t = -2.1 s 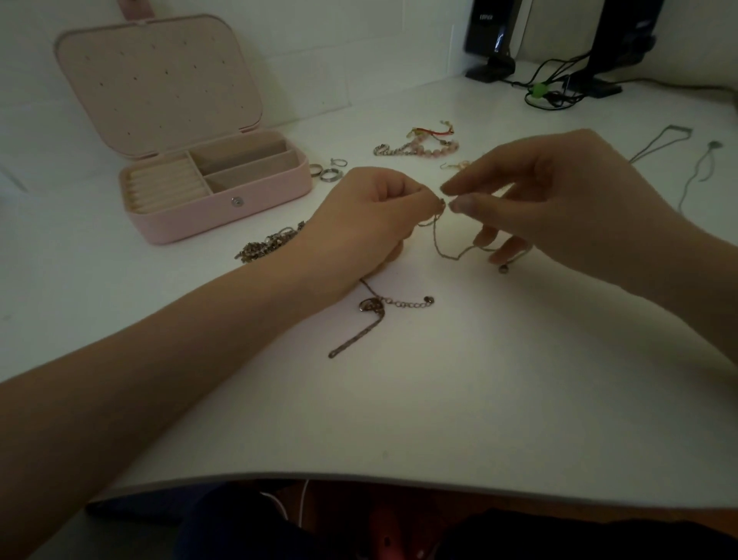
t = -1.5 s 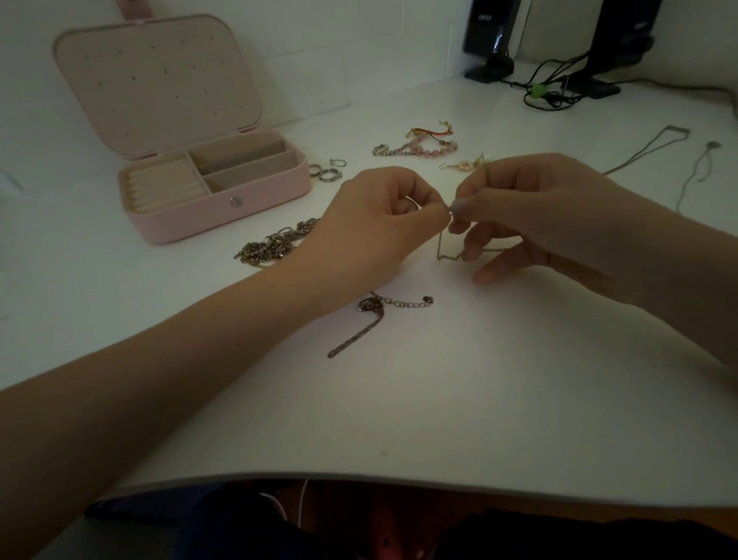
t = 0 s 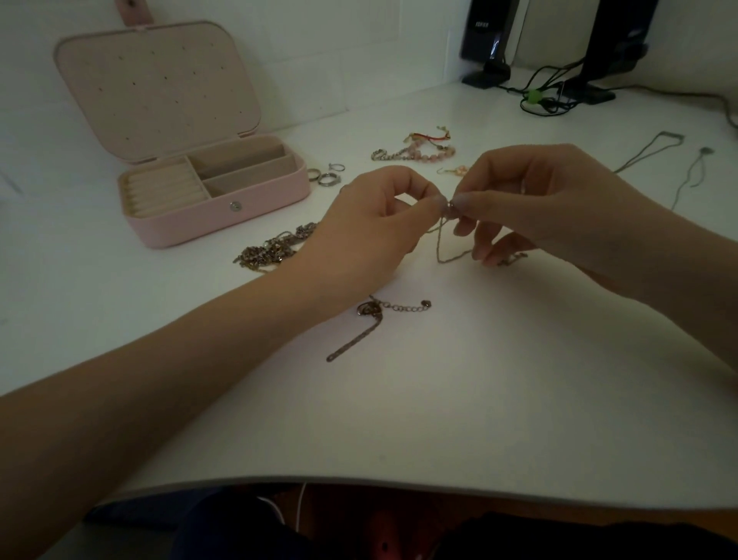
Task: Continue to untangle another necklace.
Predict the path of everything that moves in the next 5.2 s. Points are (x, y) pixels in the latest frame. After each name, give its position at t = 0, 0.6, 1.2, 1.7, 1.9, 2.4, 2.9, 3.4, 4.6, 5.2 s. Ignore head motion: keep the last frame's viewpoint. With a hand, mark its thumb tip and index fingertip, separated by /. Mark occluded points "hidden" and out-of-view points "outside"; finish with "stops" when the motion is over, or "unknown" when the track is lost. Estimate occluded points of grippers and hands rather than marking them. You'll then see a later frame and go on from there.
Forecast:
left hand: (437, 200)/(441, 218) (442, 207)/(439, 214) (443, 201)/(443, 207) (441, 192)/(443, 199) (440, 198)/(441, 206) (434, 209)/(437, 220) (442, 213)/(443, 220) (433, 213)/(437, 213) (424, 214)/(429, 216) (427, 203)/(437, 213)
right hand: (449, 201)/(447, 215) (451, 207)/(454, 209) (446, 209)/(445, 223) (451, 208)/(451, 216) (451, 209)/(451, 214) (444, 213)/(450, 219) (444, 212)/(448, 216) (442, 207)/(446, 218) (441, 203)/(429, 200) (439, 207)/(435, 212)

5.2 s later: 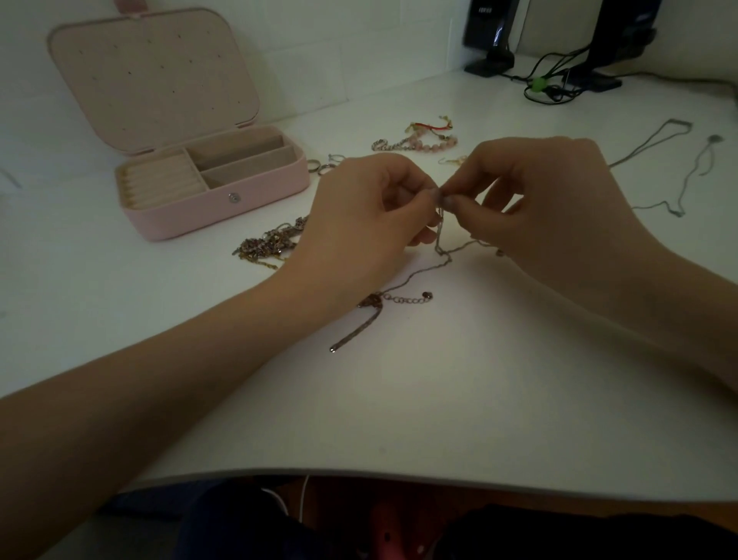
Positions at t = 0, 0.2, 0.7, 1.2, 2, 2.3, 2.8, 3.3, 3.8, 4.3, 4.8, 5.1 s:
thin silver chain necklace: (439, 242) (439, 242) (443, 245) (460, 247) (442, 242) (439, 241) (441, 242) (447, 245) (453, 238) (445, 242) (453, 254) (463, 252)
left hand: (428, 193)/(439, 204) (430, 189)/(438, 203) (434, 206)/(442, 209) (425, 190)/(435, 195) (449, 186)/(455, 173) (433, 195)/(439, 192) (431, 198)/(432, 194) (429, 189)/(429, 192) (424, 170)/(424, 176) (417, 171)/(422, 181) (410, 170)/(411, 176) (419, 164)/(426, 178)
right hand: (440, 197)/(436, 202) (444, 195)/(440, 202) (448, 203)/(454, 207) (459, 197)/(474, 203) (457, 189)/(457, 191) (447, 196)/(449, 203) (447, 201)/(451, 204) (458, 205)/(459, 208) (462, 192)/(456, 204) (480, 189)/(491, 203) (478, 189)/(492, 202) (463, 189)/(466, 211)

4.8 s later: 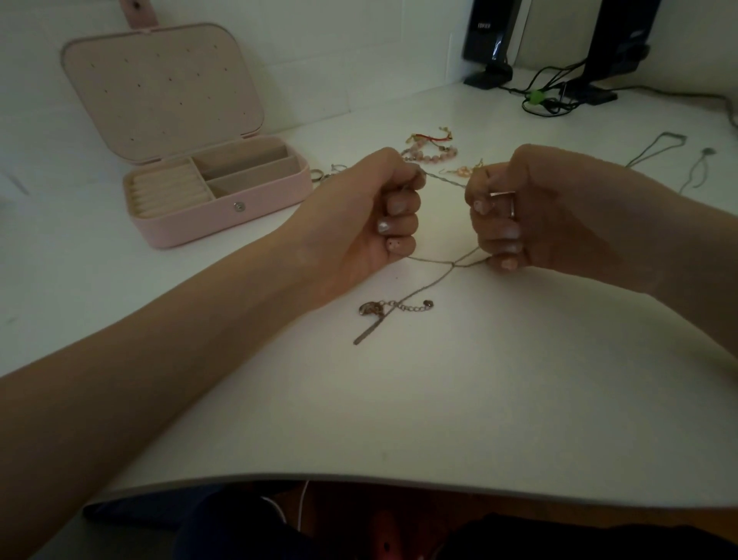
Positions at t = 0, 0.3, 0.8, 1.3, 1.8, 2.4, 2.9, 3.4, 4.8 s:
left hand: (411, 182)/(412, 188) (420, 176)/(426, 190) (433, 201)/(456, 207) (440, 205)/(456, 210) (442, 204)/(458, 211) (443, 211)/(461, 218) (442, 206)/(452, 214) (435, 211)/(436, 218) (443, 208)/(445, 218)
right hand: (477, 201)/(491, 214) (462, 201)/(465, 222) (461, 173)/(458, 162) (457, 198)/(457, 190) (456, 198)/(456, 186) (474, 189)/(457, 193) (461, 188)/(442, 184) (458, 198)/(441, 197) (465, 200)/(461, 202)

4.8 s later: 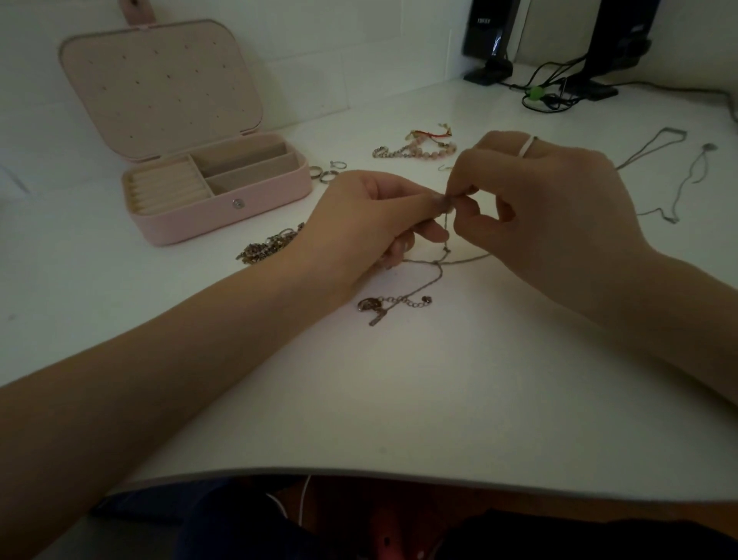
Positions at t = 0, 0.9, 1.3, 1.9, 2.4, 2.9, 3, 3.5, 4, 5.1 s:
left hand: (442, 204)/(444, 214) (435, 214)/(439, 217) (433, 212)/(441, 215) (430, 210)/(433, 216) (432, 213)/(436, 217) (442, 205)/(448, 213) (441, 206)/(445, 217) (440, 203)/(442, 218) (436, 197)/(444, 214) (426, 187)/(435, 200)
right hand: (464, 196)/(460, 198) (455, 210)/(455, 207) (450, 210)/(450, 210) (444, 212)/(447, 213) (441, 220)/(450, 219) (457, 210)/(461, 208) (458, 210)/(459, 207) (449, 198)/(443, 201) (444, 200)/(443, 213) (431, 220)/(425, 234)

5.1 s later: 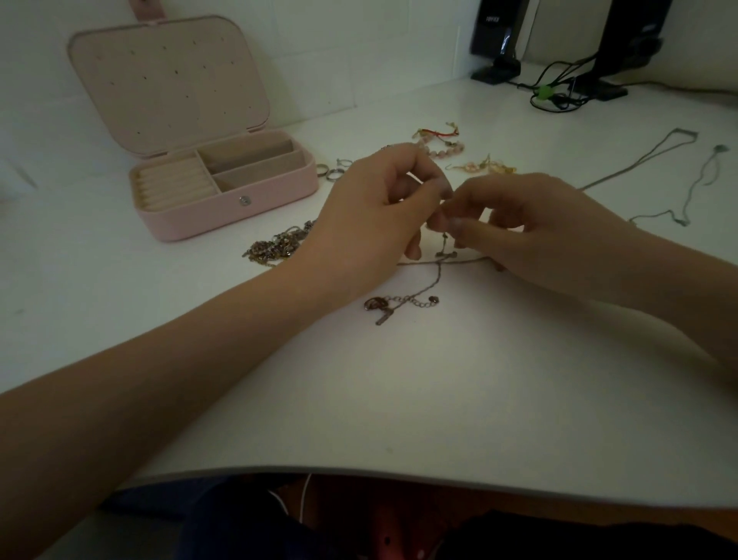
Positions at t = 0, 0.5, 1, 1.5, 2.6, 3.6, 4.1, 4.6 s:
left hand: (435, 186)/(444, 199) (434, 196)/(445, 207) (444, 209)/(456, 229) (443, 214)/(461, 231) (445, 221)/(460, 234) (450, 216)/(456, 231) (445, 218)/(450, 231) (422, 197)/(445, 199)
right hand: (439, 220)/(433, 233) (440, 225)/(447, 228) (454, 216)/(454, 215) (453, 219)/(447, 218) (462, 213)/(452, 215) (453, 213)/(443, 215) (464, 209)/(451, 213) (438, 214)/(436, 220)

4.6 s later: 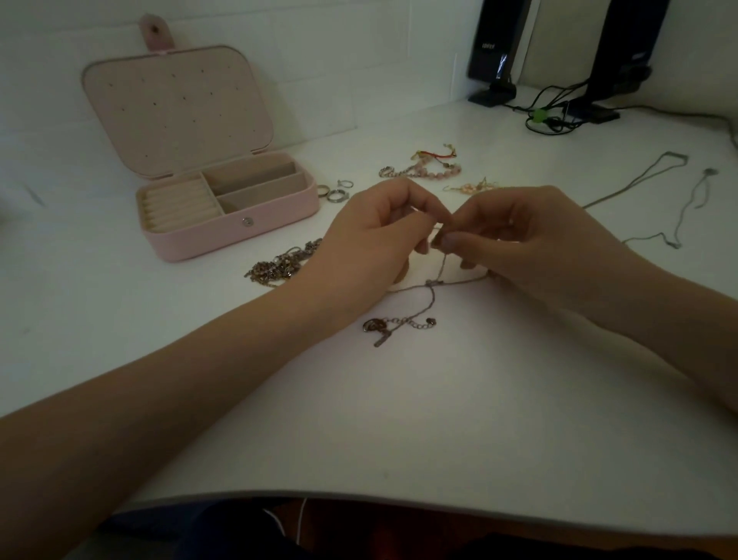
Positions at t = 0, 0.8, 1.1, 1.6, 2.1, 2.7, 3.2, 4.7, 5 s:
left hand: (420, 221)/(441, 224) (439, 229)/(457, 250) (433, 220)/(445, 238) (442, 206)/(457, 205) (450, 210)/(468, 200) (449, 186)/(453, 237) (444, 200)/(488, 207) (446, 217)/(443, 231) (439, 211)/(444, 224)
right hand: (435, 238)/(433, 243) (454, 228)/(453, 215) (453, 232)/(451, 232) (453, 221)/(431, 227) (452, 223)/(430, 222) (455, 216)/(437, 227) (450, 218)/(439, 229) (449, 224)/(442, 235) (457, 227)/(433, 226)

